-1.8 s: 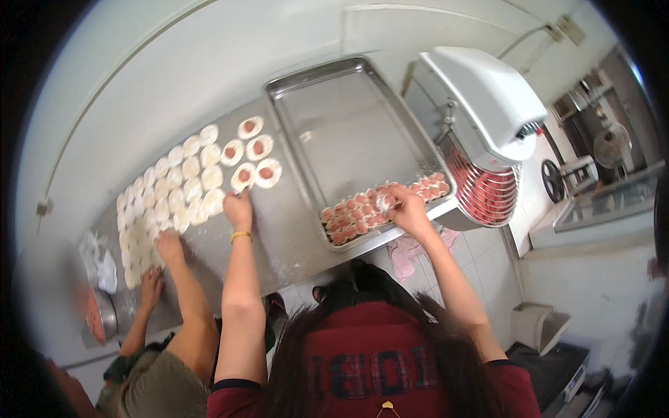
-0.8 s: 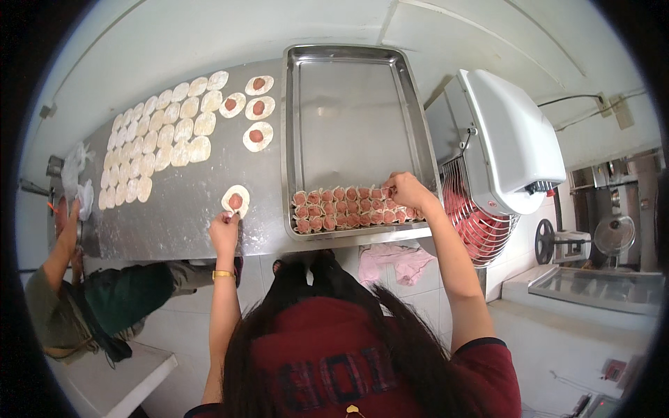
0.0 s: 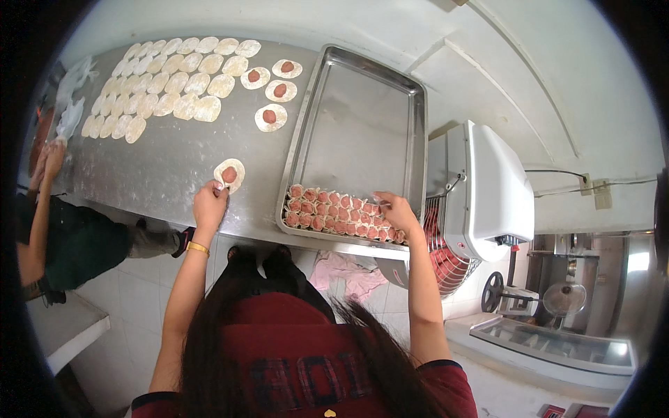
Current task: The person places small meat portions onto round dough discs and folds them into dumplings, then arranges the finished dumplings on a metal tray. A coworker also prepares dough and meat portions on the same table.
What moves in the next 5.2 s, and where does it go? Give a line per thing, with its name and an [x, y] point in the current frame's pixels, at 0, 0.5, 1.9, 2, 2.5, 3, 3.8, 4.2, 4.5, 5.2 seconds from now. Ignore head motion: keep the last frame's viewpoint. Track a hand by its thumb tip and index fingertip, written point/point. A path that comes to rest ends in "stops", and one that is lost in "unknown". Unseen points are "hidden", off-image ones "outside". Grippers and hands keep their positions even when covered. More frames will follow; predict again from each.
dough wrapper with meat filling: [229, 175] [227, 184] [225, 190] [220, 187] [231, 195] [237, 209] [239, 213] [238, 210] [239, 207] [237, 203]
left hand: [225, 190]/[219, 189] [216, 198]/[211, 195] [218, 199]/[218, 190] [217, 197]/[217, 189] [225, 205]/[223, 198] [235, 216]/[233, 205] [238, 218]/[233, 208] [239, 216]/[234, 206] [237, 213]/[233, 203] [234, 211]/[233, 198]
right hand: [384, 206]/[375, 194] [372, 187]/[364, 171] [234, 189]/[234, 182] [232, 190]/[233, 181] [240, 204]/[239, 185] [252, 208]/[244, 201] [249, 212]/[243, 205] [251, 210]/[243, 199] stops

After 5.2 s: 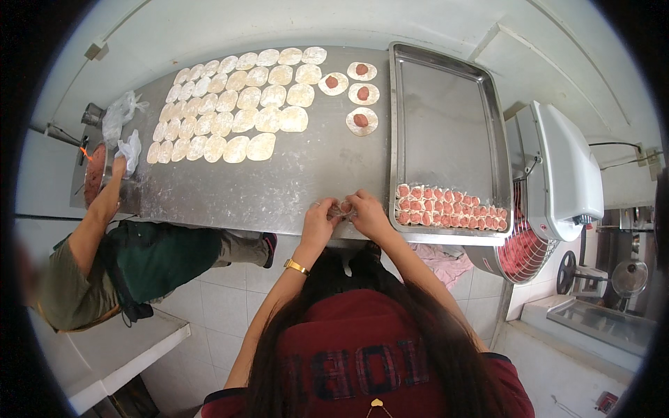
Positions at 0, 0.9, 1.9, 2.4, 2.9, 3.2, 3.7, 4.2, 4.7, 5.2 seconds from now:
dough wrapper with meat filling: [344, 208] [433, 204] [481, 200] [477, 200] [472, 199] [475, 199] [483, 201] stops
dough wrapper with meat filling: [362, 121] [362, 121] [351, 180] [350, 181] [347, 181] [348, 181] [352, 181] [347, 187] [339, 194] [336, 192]
left hand: [339, 216]/[336, 203] [340, 149]/[332, 145] [335, 197]/[328, 195] [333, 197]/[325, 199] [320, 189]/[314, 188] [320, 188]/[312, 185] [331, 188]/[324, 184] [333, 196]/[328, 193] [330, 201]/[329, 190] [326, 202]/[322, 192]
right hand: [354, 210]/[348, 202] [430, 211]/[431, 196] [478, 204]/[470, 195] [474, 203]/[469, 194] [466, 199]/[463, 191] [475, 199]/[469, 189] [372, 177]/[366, 170] [358, 184]/[359, 178] [349, 197]/[347, 189] [346, 199]/[346, 188]

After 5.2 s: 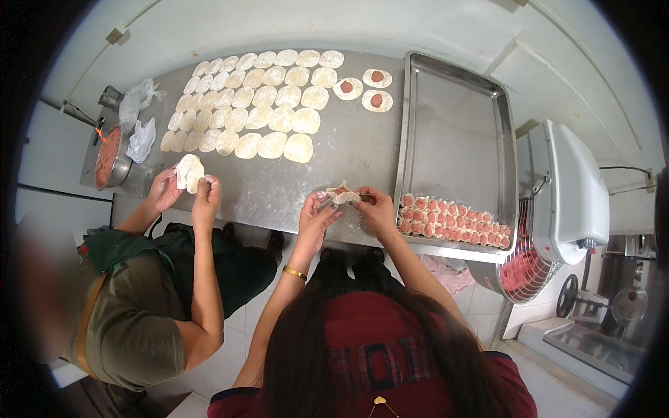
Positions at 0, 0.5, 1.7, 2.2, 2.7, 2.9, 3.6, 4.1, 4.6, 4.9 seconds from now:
dough wrapper with meat filling: [341, 195] [349, 216] [353, 215] [354, 214] [355, 211] [354, 210] [411, 225] [514, 242] [491, 214] [494, 219]
dough wrapper with meat filling: [347, 88] [347, 88] [347, 88] [347, 88] [347, 88] [347, 88] [347, 88] [354, 103] [352, 185] [349, 188]
left hand: [331, 205]/[328, 195] [345, 222]/[341, 214] [354, 224]/[348, 215] [353, 221]/[349, 211] [350, 218]/[350, 207] [351, 216]/[348, 208] [337, 122]/[328, 118] [346, 114]/[336, 116] [335, 199]/[328, 199] [333, 201]/[325, 202]
right hand: [351, 203]/[352, 192] [355, 216]/[353, 207] [362, 217]/[358, 210] [362, 217]/[358, 207] [365, 213]/[358, 201] [365, 213]/[358, 201] [409, 234]/[411, 218] [507, 249]/[514, 236] [491, 215]/[483, 206] [492, 222]/[483, 210]

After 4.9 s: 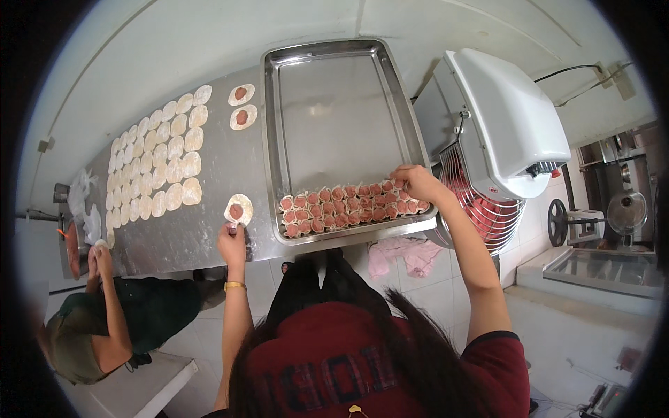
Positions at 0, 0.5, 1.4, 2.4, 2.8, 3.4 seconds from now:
dough wrapper with meat filling: [237, 211] [237, 211] [232, 226] [216, 229] [229, 237] [234, 239]
left hand: [239, 225]/[234, 228] [239, 226]/[234, 228] [237, 229]/[237, 220] [231, 230]/[229, 225] [241, 241]/[237, 234] [254, 241]/[244, 230]
right hand: [408, 186]/[393, 178] [409, 185]/[395, 178] [259, 212]/[259, 205] [246, 224]/[245, 217] [254, 224]/[250, 214] [259, 229]/[250, 223]

